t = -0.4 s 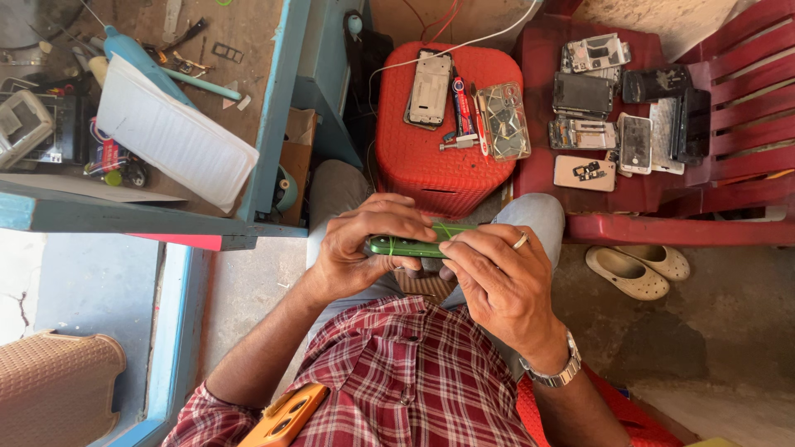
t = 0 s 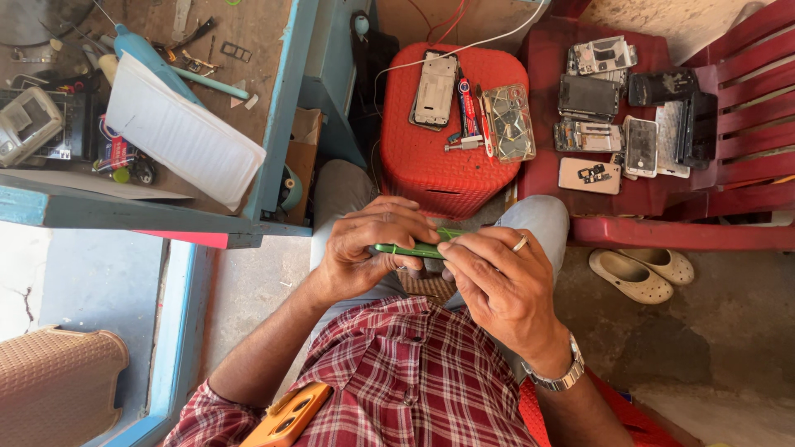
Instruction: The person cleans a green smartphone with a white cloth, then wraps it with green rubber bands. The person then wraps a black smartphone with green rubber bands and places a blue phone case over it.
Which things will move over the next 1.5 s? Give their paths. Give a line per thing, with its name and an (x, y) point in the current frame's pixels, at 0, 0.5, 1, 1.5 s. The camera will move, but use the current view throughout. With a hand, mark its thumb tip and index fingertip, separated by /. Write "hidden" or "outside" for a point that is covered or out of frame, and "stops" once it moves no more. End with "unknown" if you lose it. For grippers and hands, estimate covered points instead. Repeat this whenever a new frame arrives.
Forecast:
left hand: (417, 271)/(413, 248) (410, 275)/(398, 242) (403, 276)/(402, 248) (405, 278)/(408, 249)

